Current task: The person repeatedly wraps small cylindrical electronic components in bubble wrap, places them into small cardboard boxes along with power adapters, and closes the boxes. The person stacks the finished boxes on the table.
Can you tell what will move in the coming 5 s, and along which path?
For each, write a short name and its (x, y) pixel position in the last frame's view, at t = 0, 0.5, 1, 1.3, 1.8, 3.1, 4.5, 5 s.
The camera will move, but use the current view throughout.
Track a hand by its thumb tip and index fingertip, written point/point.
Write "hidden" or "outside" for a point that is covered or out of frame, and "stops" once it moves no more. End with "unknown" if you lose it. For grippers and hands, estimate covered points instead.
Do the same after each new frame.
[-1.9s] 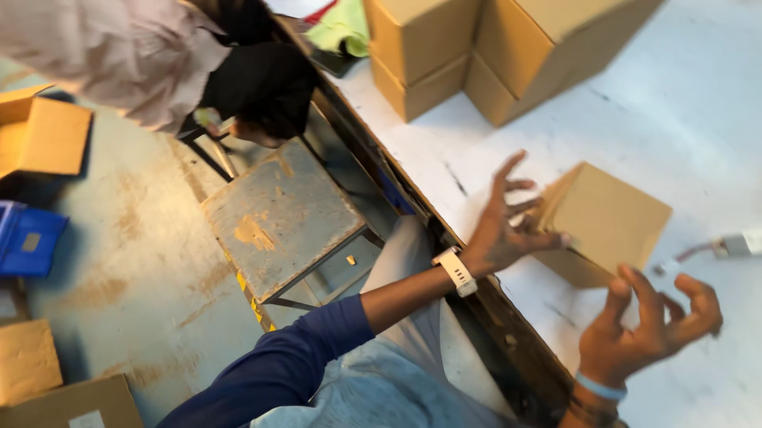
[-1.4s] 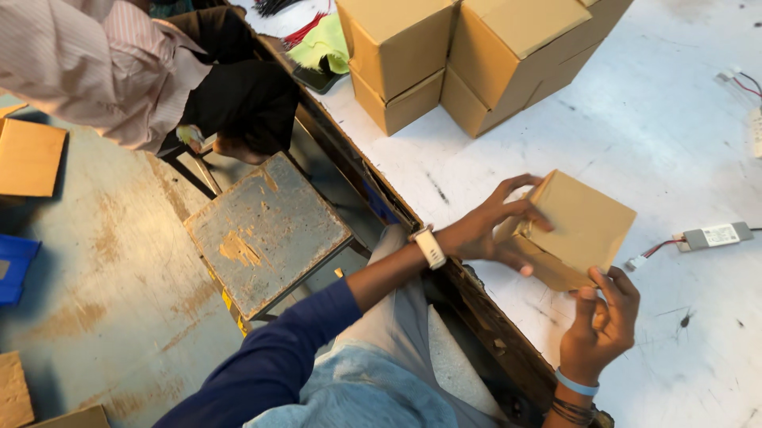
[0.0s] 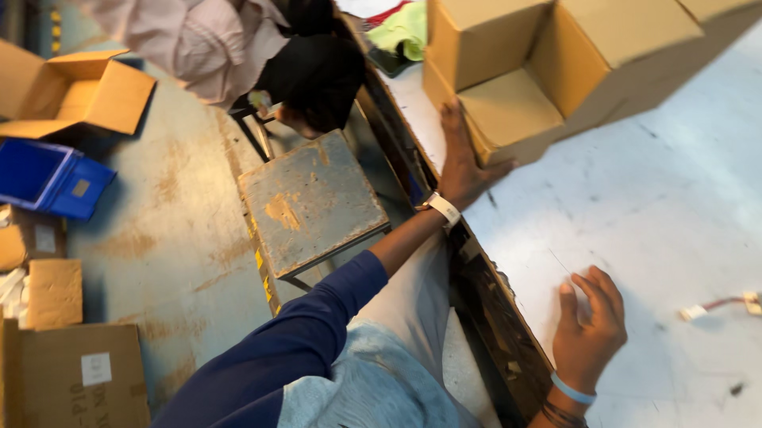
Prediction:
left hand: (517, 166)/(456, 100) (518, 168)/(450, 101) (519, 167)/(451, 101) (519, 166)/(452, 101) (591, 316)/(631, 276) (588, 307)/(598, 302) (614, 302)/(614, 299) (616, 300)/(618, 297)
right hand: (565, 286)/(572, 282) (564, 290)/(571, 287) (564, 287)/(573, 286) (565, 286)/(570, 284) (574, 291)/(610, 275) (602, 303)/(608, 301) unknown

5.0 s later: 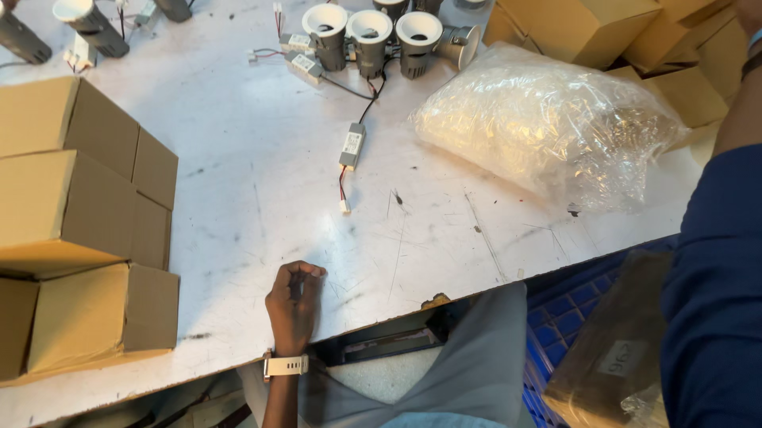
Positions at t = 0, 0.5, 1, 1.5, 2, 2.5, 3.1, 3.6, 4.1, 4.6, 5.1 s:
small brown cardboard box: hidden (519, 63) (289, 289) (323, 271) (321, 272) (315, 263) (325, 261) (288, 250) (264, 247) (253, 233) (250, 219)
gray cylindrical spotlight with white rim: (369, 42) (369, 42) (369, 42) (369, 42) (369, 42) (369, 42) (369, 42) (369, 70) (369, 93) (369, 112) (354, 163)
gray power adapter with wires: (352, 145) (352, 145) (352, 145) (352, 145) (352, 145) (352, 145) (352, 145) (352, 145) (351, 140) (348, 266) (294, 343)
left hand: (313, 273)/(312, 270) (299, 265)/(289, 259) (350, 287)/(342, 227) (366, 271)/(357, 223) (272, 218)/(245, 176) (335, 250)/(281, 203) (293, 248)/(253, 212) (267, 302)/(242, 248) (315, 281)/(219, 256) (300, 276)/(225, 259) (304, 335)/(266, 312)

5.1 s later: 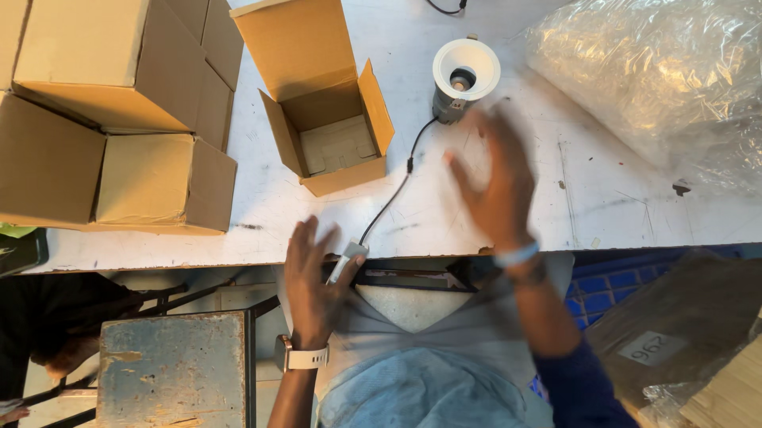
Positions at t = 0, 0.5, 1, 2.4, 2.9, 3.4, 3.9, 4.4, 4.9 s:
gray cylindrical spotlight with white rim: (462, 78) (521, 143) (502, 189) (502, 189) (502, 189) (502, 189) (494, 240) (447, 226) (435, 212)
gray power adapter with wires: (348, 264) (335, 253) (300, 198) (277, 198) stops
small clear plastic bag: hidden hidden hidden (620, 332) (503, 258) (489, 210) (494, 216) (458, 211) (448, 196)
left hand: (358, 258)/(324, 226) (340, 259)/(330, 228) (303, 220)/(298, 191) (435, 242)/(441, 227) (473, 196)/(463, 196) (462, 163)/(454, 161) (458, 171)/(456, 172) (463, 171)/(445, 158) (414, 140)/(409, 128)
right hand: (450, 155)/(476, 117) (487, 166)/(524, 153) outside (759, 240)/(741, 218) (558, 195)/(558, 198) (515, 158)/(516, 161) (512, 131)/(516, 146) (506, 136)/(501, 152) (503, 145)/(502, 151)

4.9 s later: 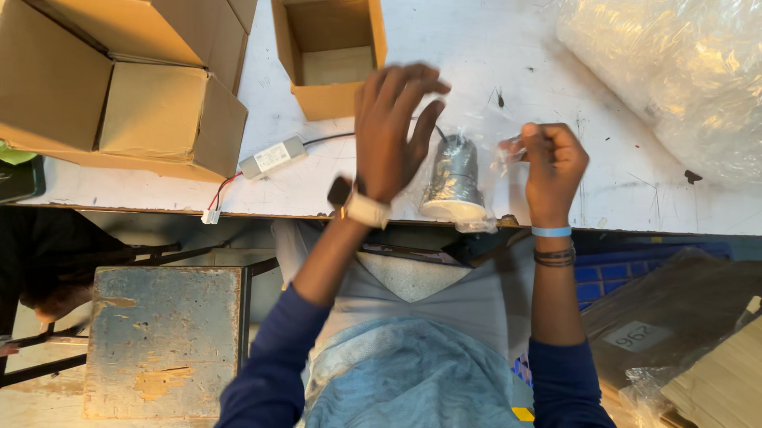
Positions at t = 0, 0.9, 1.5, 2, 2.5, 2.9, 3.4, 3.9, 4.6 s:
small brown cardboard box: (333, 50) (333, 50) (333, 50) (333, 50) (321, 63) (330, 64) (335, 61) (335, 65) (349, 48)
gray cylindrical spotlight with white rim: (455, 181) (411, 215) outside (282, 10) outside (354, 2) outside outside (360, 22)
gray power adapter with wires: (273, 158) (279, 169) (347, 141) (350, 139) (334, 138) (338, 149) (348, 146) (359, 142) (349, 170)
small clear plastic bag: (464, 172) (407, 207) outside (295, 15) outside (356, 2) outside outside (364, 17)
left hand: (442, 104)/(440, 90) (291, 182)/(276, 150) (343, 142)/(352, 111) (361, 152)/(351, 91) (362, 143)/(336, 80) (379, 152)/(342, 77) (381, 136)/(379, 86) (377, 131)/(395, 77) (331, 95)/(312, 42)
right hand: (527, 124)/(526, 132) (425, 238)/(400, 180) (281, 37)/outside outside outside outside outside outside (366, 10)/outside

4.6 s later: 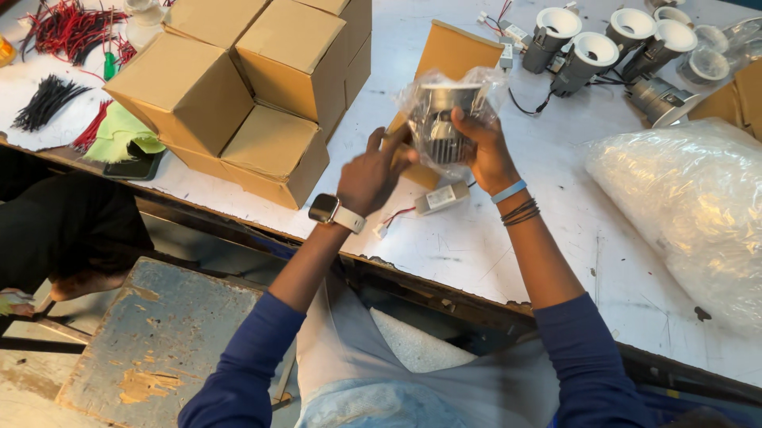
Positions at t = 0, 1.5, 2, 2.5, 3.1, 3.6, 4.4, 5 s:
small brown cardboard box: (426, 137) (453, 164) (457, 166) (454, 174) (458, 169) (465, 180) (456, 183) (445, 182)
gray cylindrical spotlight with white rim: (450, 121) (446, 156) (444, 161) (447, 168) (441, 173) (473, 182) (466, 189) (456, 201)
gray power adapter with wires: (442, 197) (442, 197) (442, 197) (442, 197) (442, 197) (442, 197) (516, 241) (541, 136)
small clear plastic bag: (450, 119) (442, 153) (440, 159) (444, 166) (438, 173) (473, 181) (469, 188) (457, 201)
left hand: (406, 165)/(403, 127) (412, 176)/(409, 146) (415, 171)/(411, 146) (415, 174)/(409, 160) (422, 180)/(428, 150) (465, 163)/(471, 145) (471, 227)/(474, 181) (470, 221)/(470, 183)
right hand: (455, 115)/(450, 97) (445, 186)/(445, 128) (441, 170)/(445, 142) (442, 173)/(434, 145) (440, 181)/(440, 153) (474, 192)/(470, 168) (480, 279)/(488, 246) (522, 150)/(492, 117)

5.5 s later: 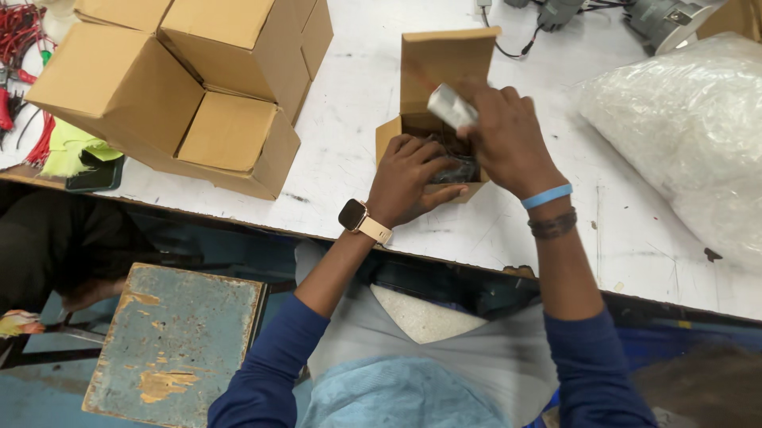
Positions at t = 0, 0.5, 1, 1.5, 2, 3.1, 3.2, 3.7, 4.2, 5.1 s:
small brown cardboard box: (438, 152) (443, 152) (444, 158) (444, 154) (446, 155) (457, 161) (456, 160) (448, 159) (458, 155) (455, 153)
gray cylindrical spotlight with white rim: (450, 164) (436, 167) (433, 162) (433, 162) (433, 162) (433, 162) (433, 162) (433, 162) hidden hidden
gray power adapter with wires: (454, 108) (428, 127) (431, 133) (424, 136) (468, 129) (468, 129) (468, 129) (468, 129) hidden hidden
small clear plastic bag: (450, 164) (441, 163) (431, 162) (431, 162) (431, 162) (431, 162) (431, 162) (431, 162) hidden hidden
left hand: (462, 191)/(451, 166) (455, 190)/(444, 178) (379, 138)/(364, 116) (422, 153)/(409, 123) (360, 121)/(363, 102) (442, 141)/(418, 86) (440, 139)/(419, 84) (441, 110)/(428, 116) (453, 202)/(449, 160) (450, 188)/(452, 177)
right hand: (459, 129)/(458, 86) (454, 135)/(450, 132) (448, 136)/(441, 135) (443, 137)/(421, 120) (449, 158)/(447, 149) (512, 160)/(541, 135) (488, 178)/(516, 146) (476, 186)/(489, 158) (501, 183)/(515, 167) (478, 193)/(495, 173)

